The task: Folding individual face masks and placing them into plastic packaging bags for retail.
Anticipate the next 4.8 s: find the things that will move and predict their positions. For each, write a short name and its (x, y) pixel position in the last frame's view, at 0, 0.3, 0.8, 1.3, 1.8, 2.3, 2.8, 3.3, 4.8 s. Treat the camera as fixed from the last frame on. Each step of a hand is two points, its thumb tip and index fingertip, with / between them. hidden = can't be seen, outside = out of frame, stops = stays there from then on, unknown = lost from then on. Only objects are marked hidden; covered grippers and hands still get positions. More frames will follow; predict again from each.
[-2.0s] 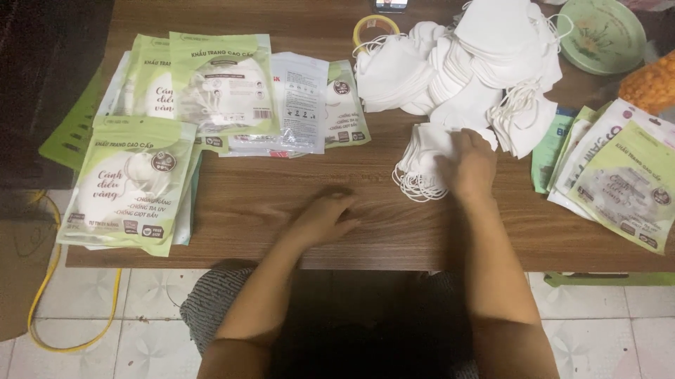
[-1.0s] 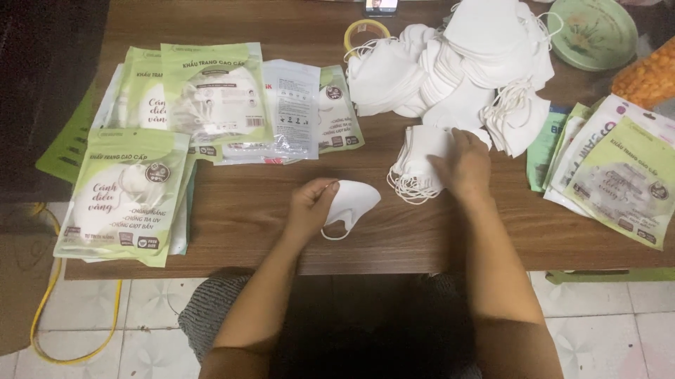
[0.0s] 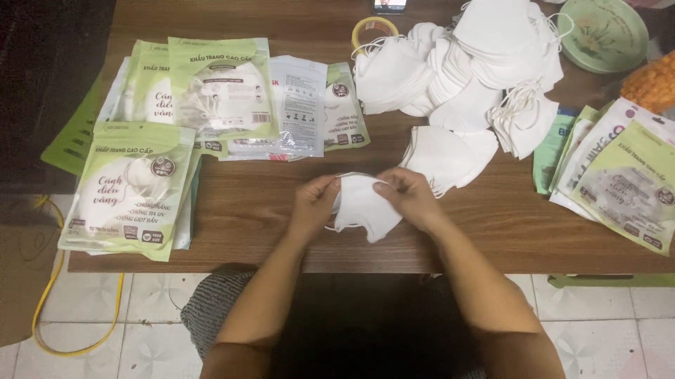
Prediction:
stack of white face masks: (352, 199) (360, 202) (359, 199) (356, 197) (355, 195) (338, 194) (356, 200) stops
white face mask: (443, 156) (443, 156) (443, 156) (443, 156) (428, 153) (364, 200) (355, 199) hidden hidden
right hand: (375, 188)/(374, 180) (372, 186)/(371, 182) (381, 184)/(383, 171) (446, 160)/(460, 134) (445, 157)/(453, 135) (383, 184)/(384, 176) (371, 184)/(370, 182) (443, 158)/(456, 134) (456, 156)/(459, 146)

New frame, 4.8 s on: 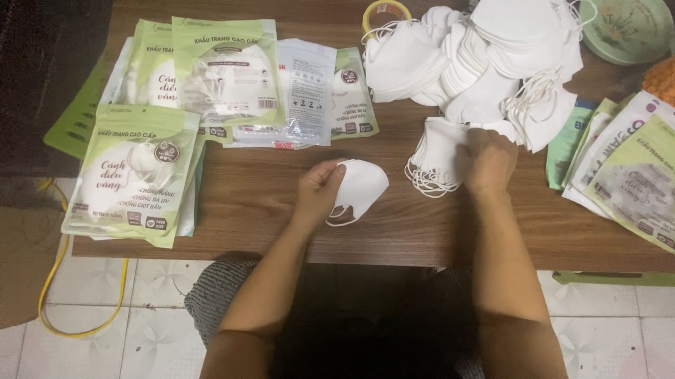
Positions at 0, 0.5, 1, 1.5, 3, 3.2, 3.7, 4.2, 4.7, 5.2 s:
white face mask: (441, 145) (440, 139) (377, 188) (369, 189) hidden hidden hidden hidden hidden hidden
white face mask: hidden hidden (453, 147) (453, 147) (437, 149) (407, 180) (363, 185) hidden hidden hidden
right hand: (467, 148)/(470, 137) (458, 143)/(462, 137) (386, 177)/(389, 173) (374, 182)/(377, 175) (457, 145)/(456, 138) (421, 167)/(422, 155) (441, 155)/(447, 134) (459, 157)/(465, 131) (463, 154)/(462, 136) (464, 153)/(466, 139)

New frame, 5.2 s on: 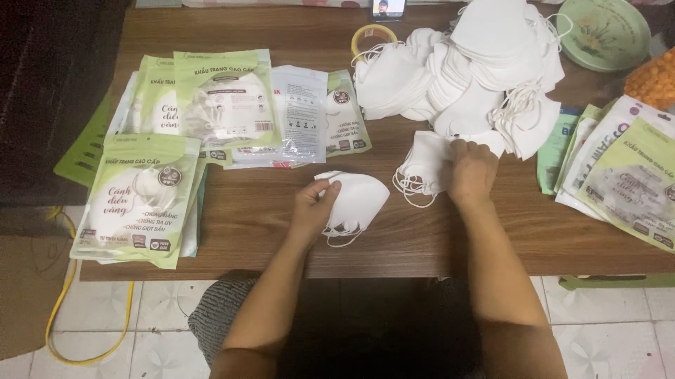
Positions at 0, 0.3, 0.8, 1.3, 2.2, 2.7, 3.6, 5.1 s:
white face mask: (431, 159) (431, 158) (425, 162) (376, 200) (364, 203) hidden hidden hidden
white face mask: hidden hidden hidden (438, 158) (438, 158) (438, 158) (427, 162) (366, 210)
right hand: (454, 164)/(455, 150) (457, 162)/(455, 152) (446, 154)/(447, 149) (389, 183)/(389, 178) (370, 190)/(372, 179) (385, 179)/(387, 170) (446, 154)/(447, 145) (436, 166)/(444, 144)

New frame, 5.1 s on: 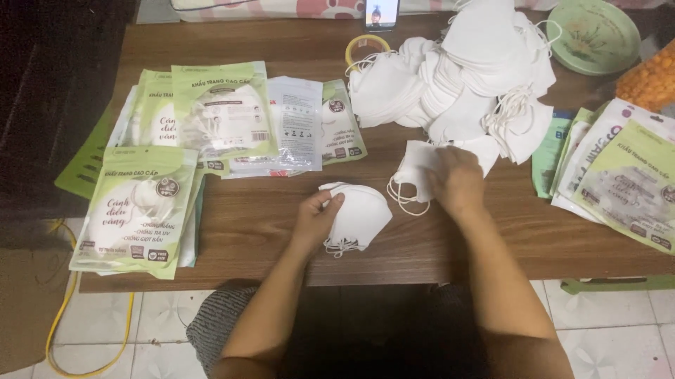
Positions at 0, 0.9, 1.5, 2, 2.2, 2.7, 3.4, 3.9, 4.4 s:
white face mask: (422, 167) (419, 167) (436, 167) (436, 171) (434, 173) (430, 175) (422, 174) (376, 215) (363, 213)
right hand: (432, 172)/(439, 150) (438, 166)/(440, 156) (460, 163)/(459, 147) (462, 167)/(461, 156) (458, 171)/(459, 157) (453, 173)/(457, 159) (435, 167)/(438, 160) (381, 198)/(384, 192) (400, 187)/(400, 178)

